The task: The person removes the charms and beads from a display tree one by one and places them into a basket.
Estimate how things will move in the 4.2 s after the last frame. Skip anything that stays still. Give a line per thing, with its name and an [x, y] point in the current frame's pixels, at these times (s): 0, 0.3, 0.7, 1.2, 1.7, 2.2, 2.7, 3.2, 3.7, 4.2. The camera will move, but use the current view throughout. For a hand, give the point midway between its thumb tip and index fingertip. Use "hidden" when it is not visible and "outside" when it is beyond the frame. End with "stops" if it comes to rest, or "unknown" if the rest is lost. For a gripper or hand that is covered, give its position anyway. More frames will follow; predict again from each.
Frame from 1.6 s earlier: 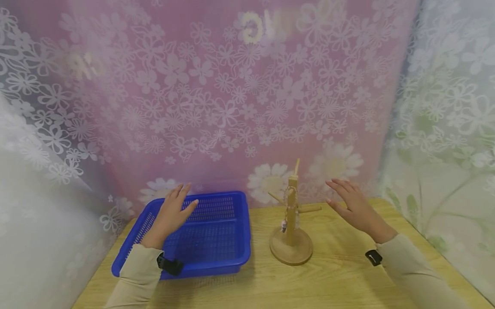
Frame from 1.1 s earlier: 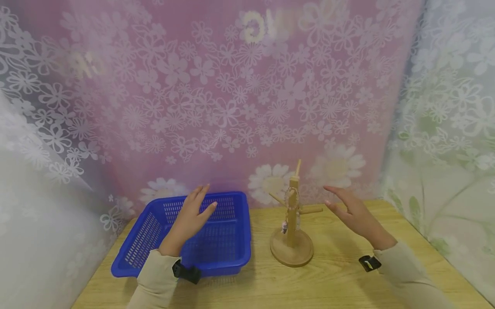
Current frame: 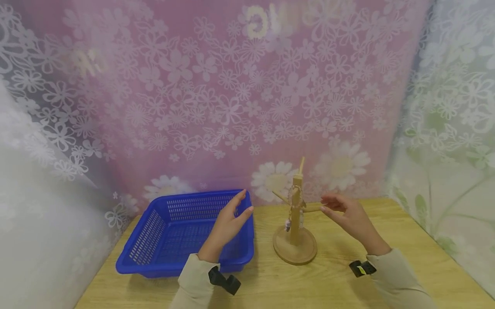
pink figure keychain charm: [288, 225] [288, 225] [288, 225] [288, 225] [288, 225] [288, 222] [287, 224] [287, 224] [284, 217] [279, 212]
left hand: [255, 197] [262, 197] [271, 198] [282, 202] [291, 208] [294, 215] [295, 222] [294, 223] [292, 215] [287, 210]

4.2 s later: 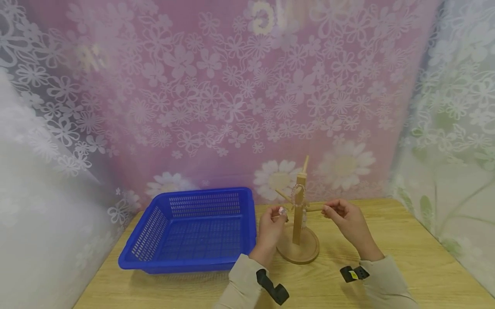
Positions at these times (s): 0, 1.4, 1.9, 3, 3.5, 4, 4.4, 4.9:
pink figure keychain charm: [282, 211] [266, 189] [248, 183] [218, 200] [215, 203] [214, 207] [222, 229] [222, 229]
left hand: [290, 209] [273, 187] [256, 182] [225, 198] [222, 201] [221, 205] [219, 206] [232, 197]

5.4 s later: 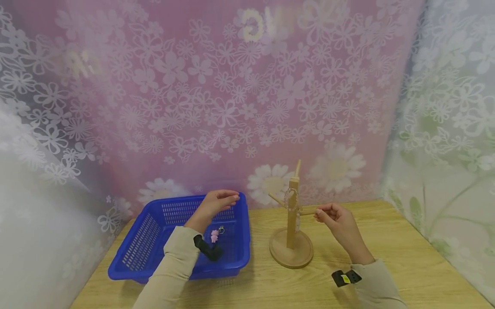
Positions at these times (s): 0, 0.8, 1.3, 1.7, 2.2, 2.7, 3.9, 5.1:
pink bead bracelet: [291, 198] [291, 198] [291, 198] [291, 198] [291, 198] [290, 200] [286, 194] [279, 189]
left hand: [244, 195] [266, 189] [276, 189] [287, 192] [293, 198] [292, 197] [290, 186] [279, 180]

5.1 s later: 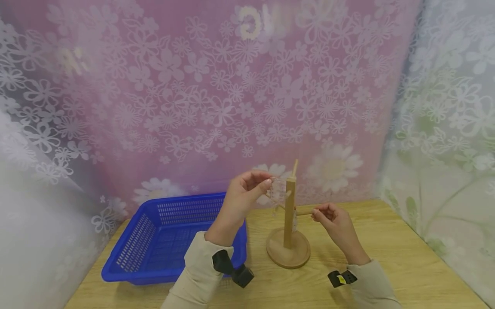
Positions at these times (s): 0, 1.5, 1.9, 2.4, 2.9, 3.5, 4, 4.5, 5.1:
pink bead bracelet: [276, 189] [215, 208] [211, 212] [208, 215] [203, 220] [204, 223] [207, 234] stops
left hand: [277, 180] [218, 198] [213, 202] [211, 206] [208, 210] [208, 214] [207, 211] [213, 202] [231, 201]
right hand: [317, 210] [318, 212] [318, 215] [313, 220] [316, 208] [305, 165] [304, 169] [312, 170] [318, 173]

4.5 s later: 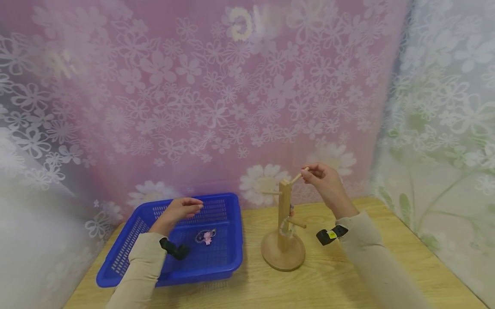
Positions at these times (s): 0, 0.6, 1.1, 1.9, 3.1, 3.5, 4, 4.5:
white bead bracelet with pendants: [287, 227] [287, 227] [287, 227] [287, 227] [281, 230] [277, 229] [274, 228] [271, 224]
left hand: [208, 203] [226, 202] [242, 209] [277, 222] [279, 223] [277, 220] [276, 216] [275, 211]
right hand: [305, 170] [312, 173] [313, 177] [313, 182] stops

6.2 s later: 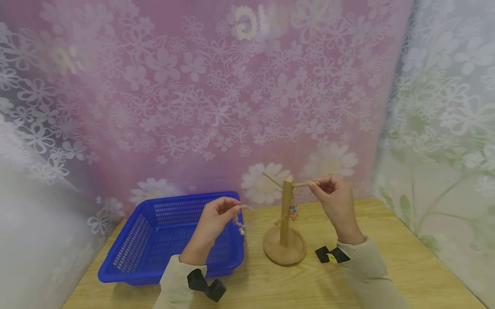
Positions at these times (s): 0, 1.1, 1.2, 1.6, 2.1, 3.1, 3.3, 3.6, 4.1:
white bead bracelet with pendants: [243, 218] [212, 220] [212, 221] [205, 223] [199, 224] [191, 224] [193, 239] stops
left hand: [246, 206] [216, 210] [215, 211] [209, 213] [204, 214] [197, 214] [196, 214] [197, 212] [203, 203]
right hand: [316, 184] [309, 192] [309, 191] [304, 188] [299, 187] [303, 196] stops

